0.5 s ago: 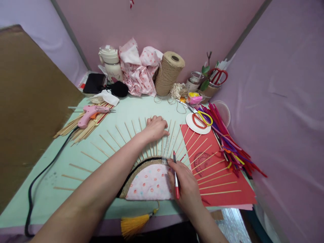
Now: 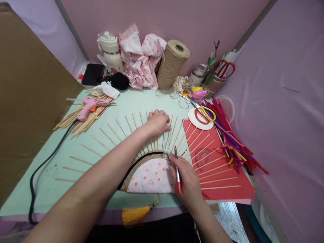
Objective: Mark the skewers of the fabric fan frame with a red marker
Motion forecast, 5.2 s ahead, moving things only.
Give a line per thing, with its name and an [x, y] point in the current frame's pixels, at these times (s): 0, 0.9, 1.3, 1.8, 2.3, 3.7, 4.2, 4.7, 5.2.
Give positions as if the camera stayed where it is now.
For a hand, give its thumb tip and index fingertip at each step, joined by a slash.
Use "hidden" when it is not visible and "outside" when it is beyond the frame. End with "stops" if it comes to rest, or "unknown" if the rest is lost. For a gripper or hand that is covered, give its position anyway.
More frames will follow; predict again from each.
red marker pen: [178, 172] [194, 157] [181, 130] [173, 128] [172, 128] [168, 127] [169, 127] [172, 129] [187, 163]
right hand: [172, 168]/[168, 157] [184, 156]/[179, 147] [174, 132]/[171, 134] [167, 132]/[167, 135] [166, 132]/[168, 137] [163, 133]/[166, 138] [164, 133]/[166, 137] [166, 133]/[167, 136] [181, 161]/[177, 151]

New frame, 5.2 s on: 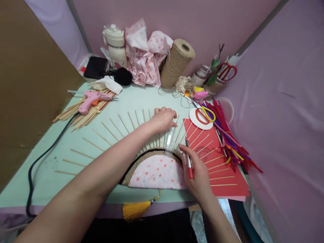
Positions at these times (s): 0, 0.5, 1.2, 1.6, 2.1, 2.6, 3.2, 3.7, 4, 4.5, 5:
red marker pen: [189, 159] [179, 167] [180, 168] [180, 167] [204, 137] [180, 128] [178, 127] stops
right hand: [183, 158]/[179, 147] [176, 164]/[170, 153] [176, 164]/[172, 154] [176, 165]/[172, 154] [192, 137]/[187, 132] [175, 132]/[173, 133] stops

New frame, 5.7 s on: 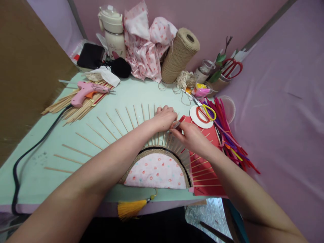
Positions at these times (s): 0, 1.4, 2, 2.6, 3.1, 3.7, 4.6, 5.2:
red marker pen: [177, 125] [182, 172] [185, 174] [200, 163] [199, 140] [184, 162] [182, 161] [180, 161]
left hand: [176, 123]/[173, 122] [181, 128]/[181, 122] stops
right hand: [172, 130]/[171, 132] [177, 169]/[172, 157] [180, 169]/[175, 157] [192, 159]/[187, 148] [191, 139]/[185, 135] [179, 157]/[174, 152] [178, 157]/[172, 155] [175, 157]/[170, 155]

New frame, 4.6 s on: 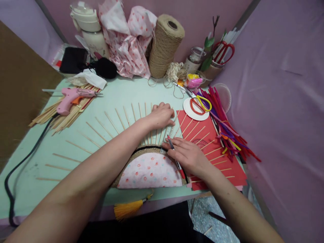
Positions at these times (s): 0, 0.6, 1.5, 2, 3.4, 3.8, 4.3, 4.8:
red marker pen: [176, 157] [173, 158] [175, 152] [175, 152] [176, 167] [177, 169] [201, 139] [178, 122]
right hand: [171, 154]/[165, 152] [168, 155]/[163, 153] [171, 149]/[162, 148] [170, 149]/[163, 150] [171, 166]/[164, 164] [174, 164]/[165, 161] [190, 139]/[185, 137] [171, 126]/[171, 128]

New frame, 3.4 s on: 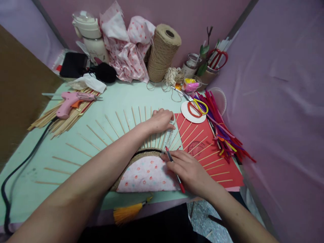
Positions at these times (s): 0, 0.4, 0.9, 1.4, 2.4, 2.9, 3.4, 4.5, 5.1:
red marker pen: [175, 169] [176, 171] [199, 141] [177, 125] [173, 125] stops
right hand: [170, 168]/[163, 166] [173, 166]/[164, 164] [188, 141]/[183, 140] [169, 129]/[170, 131] [167, 129]/[169, 132] [166, 130]/[170, 133] [166, 130]/[169, 132] stops

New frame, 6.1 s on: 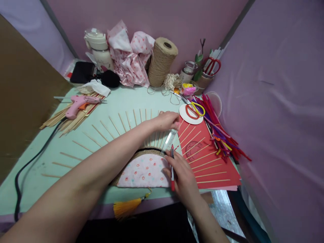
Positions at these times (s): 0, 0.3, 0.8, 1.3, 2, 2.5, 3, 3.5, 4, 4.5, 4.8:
red marker pen: [172, 169] [172, 170] [175, 171] [175, 172] [183, 173] [176, 162] [175, 159] [194, 136] [183, 130] [177, 130] [177, 130]
right hand: [166, 169]/[163, 157] [167, 168]/[164, 157] [168, 169]/[165, 160] [168, 169]/[165, 161] [178, 167]/[175, 156] [174, 159]/[165, 154] [172, 156]/[164, 151] [185, 136]/[181, 135] [176, 131]/[174, 135] [171, 132]/[170, 135] [170, 132]/[170, 135]

